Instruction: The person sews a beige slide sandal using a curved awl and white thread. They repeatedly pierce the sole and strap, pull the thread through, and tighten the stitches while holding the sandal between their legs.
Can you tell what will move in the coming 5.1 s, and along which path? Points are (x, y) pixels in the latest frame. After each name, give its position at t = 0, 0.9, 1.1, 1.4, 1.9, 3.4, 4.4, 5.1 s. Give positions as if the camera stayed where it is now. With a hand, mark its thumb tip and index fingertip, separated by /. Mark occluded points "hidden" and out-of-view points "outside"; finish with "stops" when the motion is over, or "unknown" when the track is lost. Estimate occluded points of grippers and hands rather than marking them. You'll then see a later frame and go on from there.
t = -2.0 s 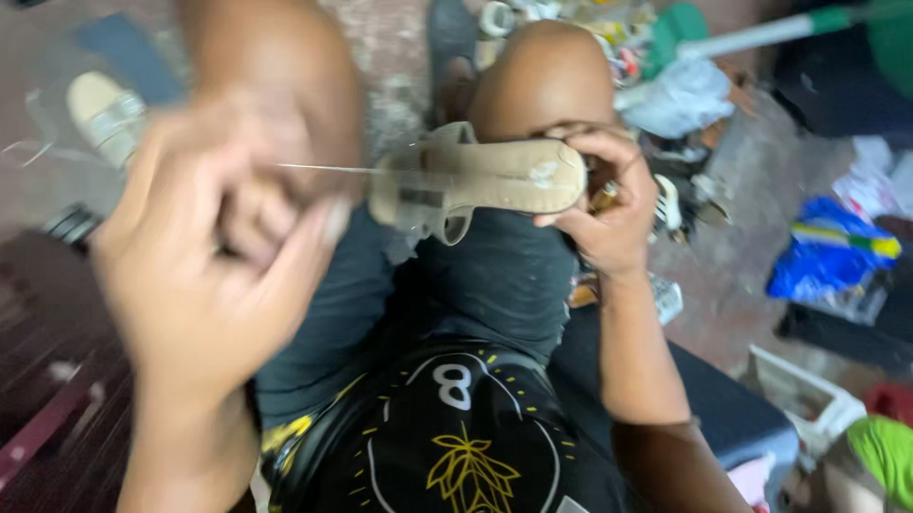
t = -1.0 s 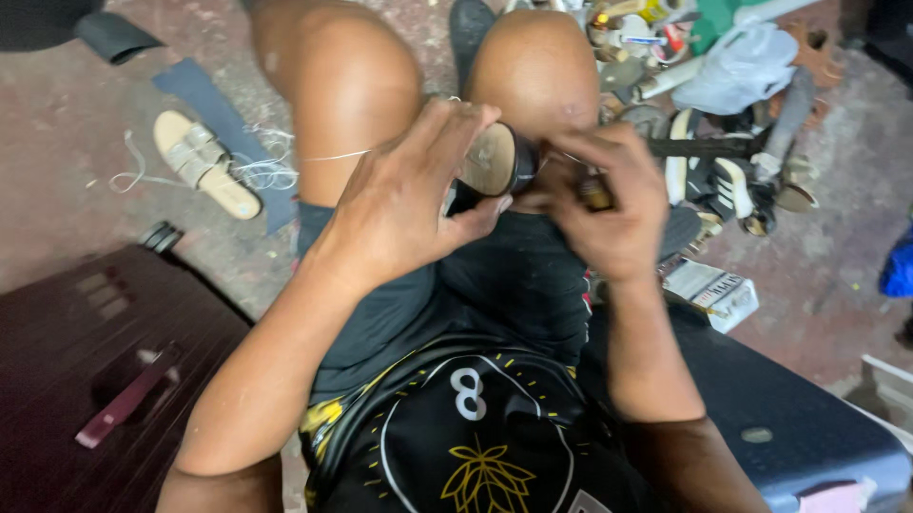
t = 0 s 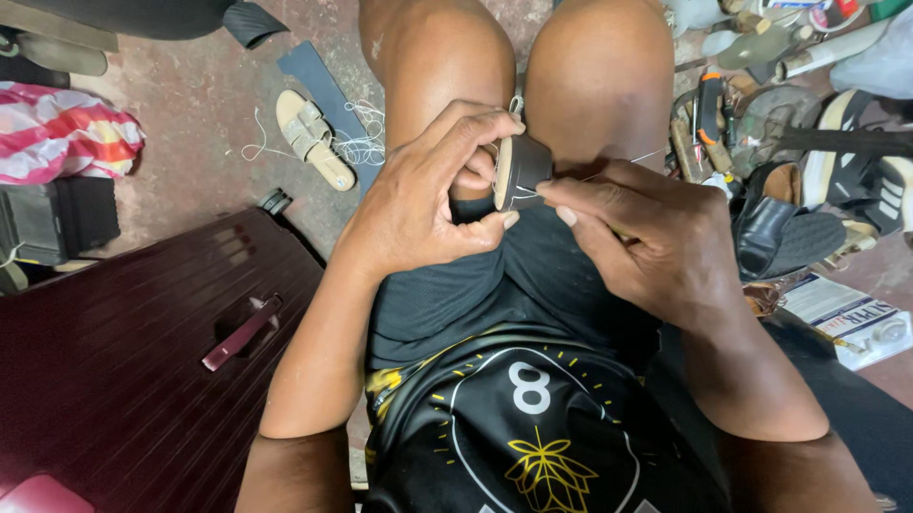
beige slide sandal with dark heel: (519, 165) (551, 161) (554, 160) (552, 160) (596, 182) (570, 191) (571, 195) (520, 167)
yellow-handled sewing awl: (606, 224) (587, 197) (583, 192) (577, 183) (701, 177) (670, 185) (668, 193) (663, 195)
white thread: (628, 161) (628, 161) (628, 161) (628, 161) (628, 161) (628, 161) (628, 161) (507, 219)
left hand: (508, 221)/(515, 124) (558, 215)/(521, 163) (565, 217)/(531, 158) (553, 208)/(527, 165) (587, 191)/(573, 177) (575, 182)/(548, 173) (570, 187)/(548, 178) (509, 241)/(494, 204)
right hand: (565, 207)/(551, 180) (623, 205)/(594, 182) (626, 212)/(594, 187) (609, 192)/(594, 172) (645, 175)/(672, 181) (612, 187)/(637, 188) (618, 191)/(636, 197) (618, 195)/(637, 197)

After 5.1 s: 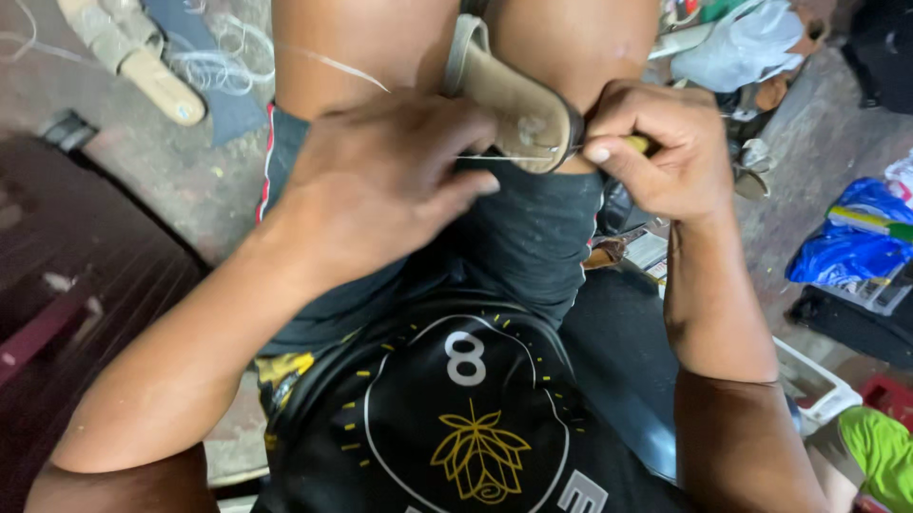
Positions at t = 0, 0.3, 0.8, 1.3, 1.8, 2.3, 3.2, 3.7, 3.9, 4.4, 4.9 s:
beige slide sandal with dark heel: (502, 100) (502, 100) (502, 100) (492, 93) (496, 92) (503, 86) (470, 83) stops
yellow-handled sewing awl: (628, 144) (616, 142) (615, 139) (575, 144) (549, 144) (572, 128) (625, 161) (619, 170) (616, 173) (601, 173) (579, 172)
white thread: (488, 157) (388, 106) (431, 144) (346, 121) (336, 114) (326, 103) (570, 139) (558, 145) (560, 156) (571, 165) (516, 180)
left hand: (478, 185)/(467, 137) (314, 52)/(304, 45) (319, 116)/(341, 148) (477, 146)/(490, 128) (504, 144)/(503, 134) (509, 127)/(508, 107) (553, 205)/(552, 133) (533, 141)/(547, 121) (518, 179)/(569, 120) (572, 192)/(630, 64) (566, 200)/(580, 46)
right hand: (583, 141)/(598, 145) (578, 136)/(589, 146) (577, 140)/(582, 140) (545, 156)/(564, 145) (566, 147)/(585, 140) (534, 146)/(605, 123) (578, 165)/(622, 159) (561, 209)/(580, 133) (565, 197)/(581, 172) (546, 190)/(557, 154) (782, 69)/(776, 59)

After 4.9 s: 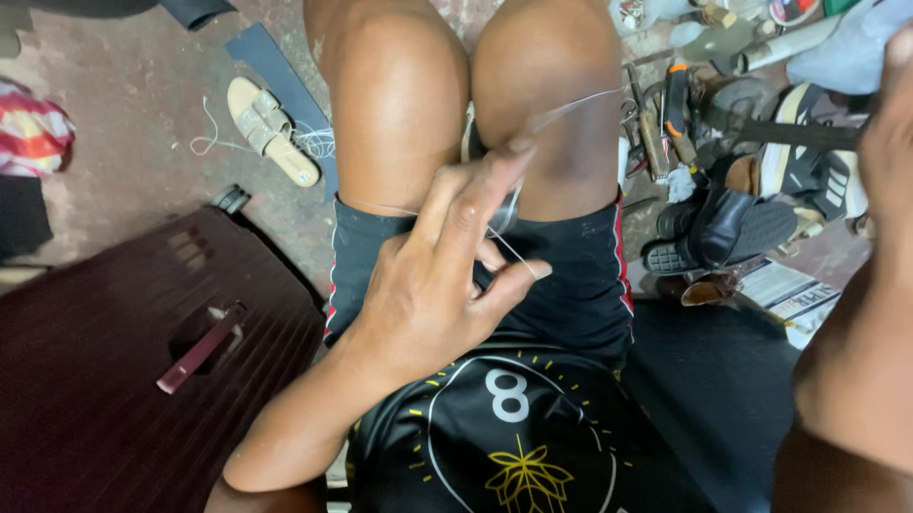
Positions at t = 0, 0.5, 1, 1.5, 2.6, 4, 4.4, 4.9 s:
beige slide sandal with dark heel: (471, 140) (471, 140) (471, 140) (491, 183) (454, 194) (463, 197) (463, 197) (492, 130)
yellow-handled sewing awl: (565, 237) (547, 236) (531, 235) (561, 236) hidden (596, 164) (565, 247) (617, 193)
white thread: (511, 245) (529, 251) (503, 214) (452, 190) (552, 207) (564, 232) (308, 162) (308, 162)
left hand: (545, 266)/(514, 150) (486, 263)/(488, 184) (340, 236)/(370, 226) (302, 183)/(277, 223) (424, 211)/(397, 225) (463, 235)/(389, 222) (452, 257)/(419, 185) (502, 207)/(492, 155)
right hand: (847, 94)/(835, 85) (562, 243)/(544, 210) (451, 245)/(483, 186) (487, 232)/(514, 194) (449, 249)/(464, 168) (576, 175)/(586, 208) (495, 254)/(518, 195) (542, 190)/(574, 134)

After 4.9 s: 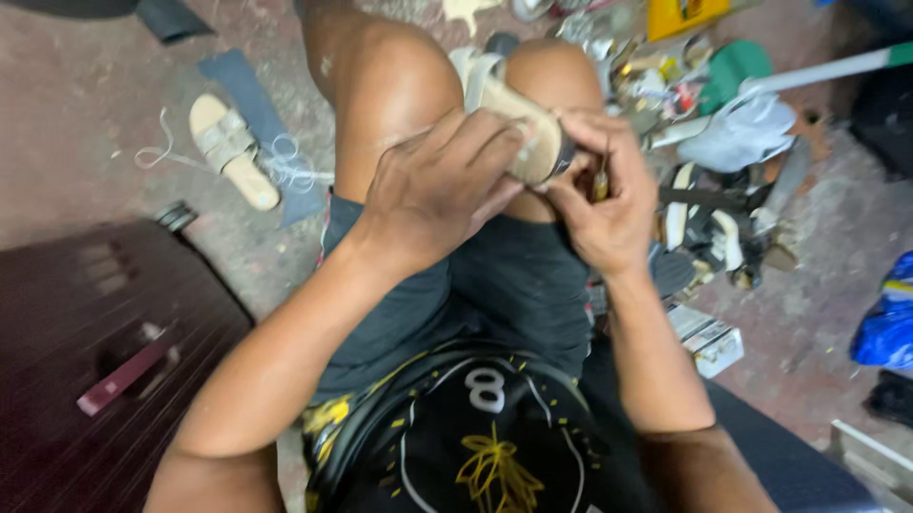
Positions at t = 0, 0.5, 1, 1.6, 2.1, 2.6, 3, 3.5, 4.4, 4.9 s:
beige slide sandal with dark heel: (514, 120) (481, 106) (522, 114) (518, 111) (520, 125) (524, 126) (527, 129) (519, 128) (502, 134) (502, 144)
yellow-handled sewing awl: (601, 181) (589, 151) (640, 138) (623, 158) (611, 173) (594, 180) (609, 179) (599, 172) (594, 201) (591, 216)
white thread: (302, 171) (302, 171) (470, 126) (392, 114) (383, 110) (376, 110) (566, 168) (551, 165) (595, 221) (542, 238)
left hand: (513, 187)/(519, 134) (483, 157)/(457, 118) (398, 105)/(412, 97) (568, 209)/(527, 130) (541, 178)/(501, 127) (540, 187)/(500, 132) (523, 186)/(502, 142) (537, 179)/(499, 128) (488, 197)/(513, 118) (483, 194)/(506, 123)
right hand: (539, 181)/(569, 133) (521, 163)/(561, 82) (552, 164)/(602, 79) (542, 168)/(572, 115) (576, 156)/(585, 156) (547, 186)/(565, 155) (568, 185)/(575, 183) (593, 200)/(586, 180) (802, 177)/(795, 175) (551, 197)/(542, 172)

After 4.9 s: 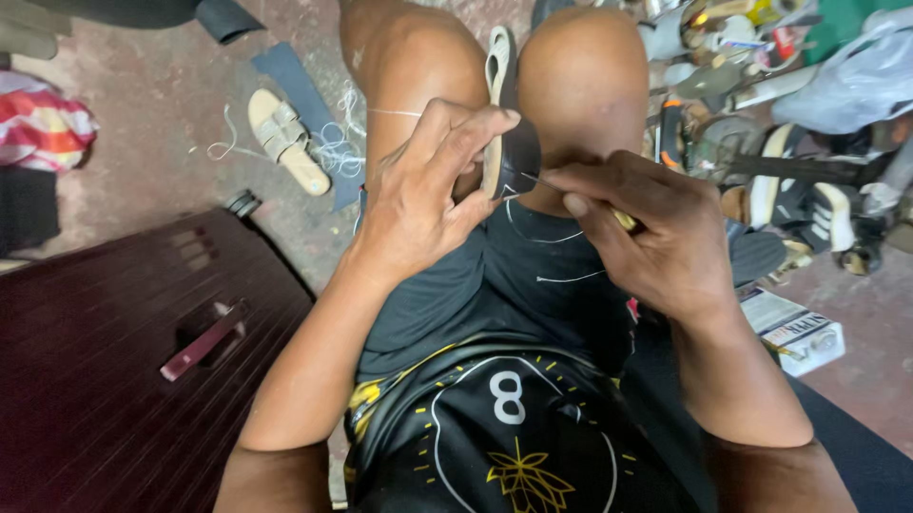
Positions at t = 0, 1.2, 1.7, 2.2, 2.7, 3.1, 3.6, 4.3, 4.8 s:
beige slide sandal with dark heel: (509, 137) (526, 117) (527, 110) (542, 138) (544, 153) (557, 152) (561, 152) (573, 148) (571, 149)
yellow-handled sewing awl: (616, 215) (567, 165) (578, 163) (647, 170) (670, 155) (671, 156) (662, 160) hidden hidden
left hand: (498, 190)/(510, 114) (549, 204)/(508, 139) (560, 200)/(532, 136) (552, 171)/(523, 150) (550, 177)/(510, 151) (556, 175)/(501, 167) (560, 175)/(506, 172) (569, 174)/(521, 167) (573, 169)/(522, 163)
right hand: (571, 193)/(558, 166) (610, 177)/(590, 156) (626, 177)/(596, 162) (656, 177)/(630, 157) (634, 170)/(642, 159) (617, 173)/(649, 167) (608, 178)/(640, 171) (603, 178)/(649, 167) (602, 180)/(658, 170)

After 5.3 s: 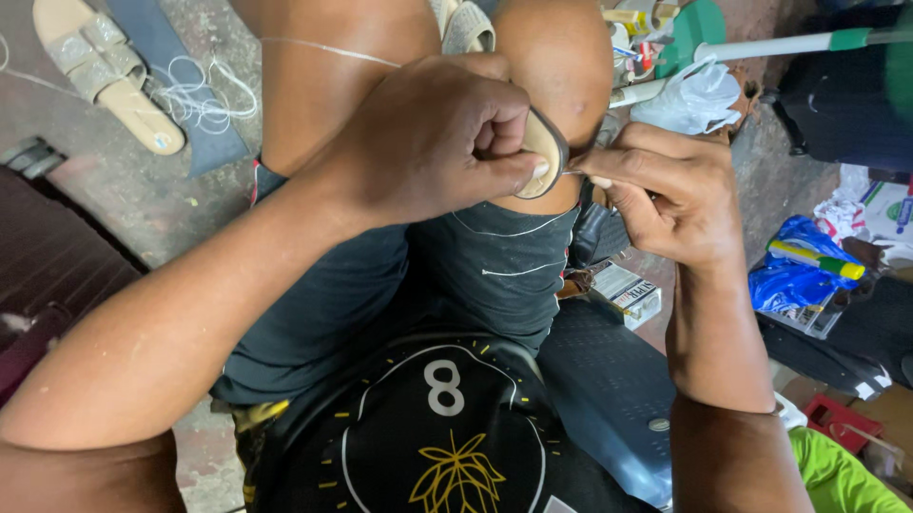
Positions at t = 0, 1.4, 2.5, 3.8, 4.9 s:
beige slide sandal with dark heel: (538, 143) (538, 149) (534, 149) (534, 146) (470, 107)
yellow-handled sewing awl: (588, 175) (586, 179) (574, 180) (597, 174) (563, 181)
white thread: (514, 235) (514, 235) (514, 235) (514, 235) (465, 193)
left hand: (536, 166)/(477, 152) (533, 170)/(483, 157) (526, 172)/(478, 158) (533, 166)/(487, 152) (443, 178)/(467, 148)
right hand: (604, 171)/(587, 159) (606, 185)/(581, 165) (587, 180)/(575, 173) (565, 168)/(573, 169) (533, 178)/(544, 174)

